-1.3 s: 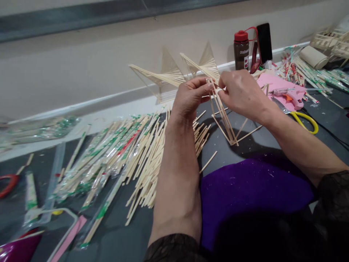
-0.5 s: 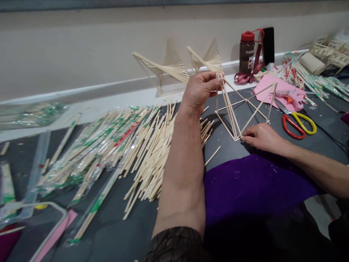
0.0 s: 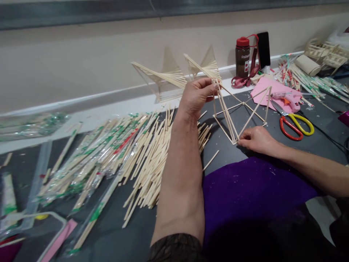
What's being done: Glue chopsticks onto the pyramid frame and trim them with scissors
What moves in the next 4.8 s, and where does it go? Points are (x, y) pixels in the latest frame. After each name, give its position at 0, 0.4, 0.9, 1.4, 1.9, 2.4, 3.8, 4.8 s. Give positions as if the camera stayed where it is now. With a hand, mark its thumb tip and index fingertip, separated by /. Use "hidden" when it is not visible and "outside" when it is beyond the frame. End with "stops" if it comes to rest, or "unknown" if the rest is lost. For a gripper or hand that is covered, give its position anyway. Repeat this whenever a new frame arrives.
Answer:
left hand: (220, 85)/(220, 85) (221, 85)/(220, 85) (221, 84)/(219, 85) (222, 83)/(220, 84) (223, 83)/(220, 83) (223, 84)/(220, 84) (238, 109)/(231, 111) (235, 111)/(233, 111)
right hand: (239, 141)/(241, 144) (244, 140)/(244, 145) (245, 134)/(245, 138) (245, 133)/(244, 137) (245, 132)/(245, 136) (245, 130)/(245, 132) (246, 130)/(245, 130) (246, 129)/(247, 134)

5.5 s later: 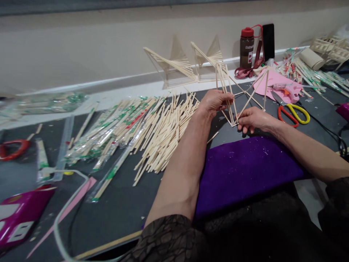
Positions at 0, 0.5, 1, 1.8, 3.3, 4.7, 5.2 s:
right hand: (238, 123)/(235, 124) (236, 124)/(234, 125) (235, 124)/(235, 125) (235, 122)/(235, 124) (235, 124)/(234, 124) (243, 121)/(243, 125) (238, 67)/(234, 72)

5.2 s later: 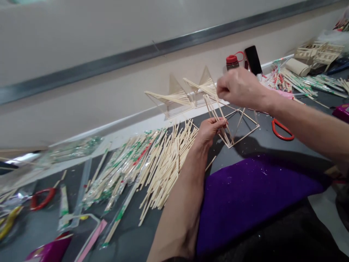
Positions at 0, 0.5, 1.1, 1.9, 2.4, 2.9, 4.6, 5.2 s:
pink hot glue gun: (277, 100) (277, 100) hidden hidden hidden hidden (279, 96) (243, 68)
right hand: (224, 95)/(221, 100) (220, 99)/(221, 100) (210, 105)/(215, 104) (209, 106)/(213, 104) (209, 105)/(213, 103) (210, 105)/(214, 103) (281, 101)/(285, 103) (248, 78)/(246, 75)

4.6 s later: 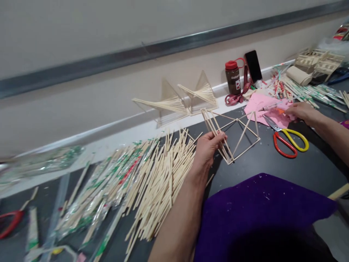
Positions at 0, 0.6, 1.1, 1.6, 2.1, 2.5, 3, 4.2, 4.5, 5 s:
pink hot glue gun: (281, 107) (246, 82) (229, 86) (228, 89) (227, 90) (227, 90) (226, 90) (226, 89) (226, 86) (273, 74)
right hand: (283, 113)/(287, 116) (252, 94)/(251, 91) (231, 92)/(238, 97) (227, 97)/(233, 100) (226, 97)/(233, 100) (226, 98)/(233, 100) (226, 98)/(230, 101) (227, 96)/(233, 100) (228, 92)/(233, 99) (272, 79)/(273, 82)

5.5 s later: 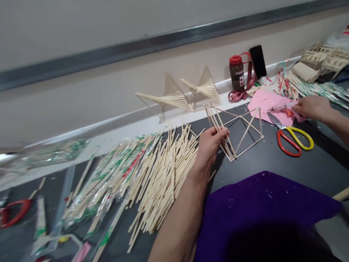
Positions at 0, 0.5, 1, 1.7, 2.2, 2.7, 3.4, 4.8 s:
right hand: (291, 109)/(299, 110) (227, 97)/(228, 93) (208, 107)/(211, 102) (207, 108)/(210, 108) (206, 108)/(209, 110) (206, 108)/(210, 110) (208, 108)/(210, 109) (227, 82)/(225, 86)

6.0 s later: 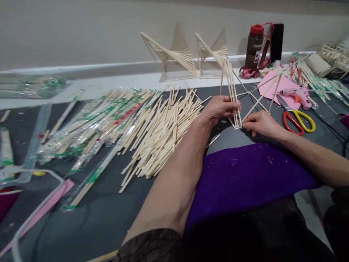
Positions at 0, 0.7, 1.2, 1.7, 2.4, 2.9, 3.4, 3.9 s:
right hand: (243, 127)/(242, 130) (240, 126)/(239, 130) (239, 126)/(239, 130) (239, 126)/(239, 129) (239, 126)/(239, 129) (249, 125)/(249, 130) (274, 136)/(274, 140) (310, 112)/(305, 114)

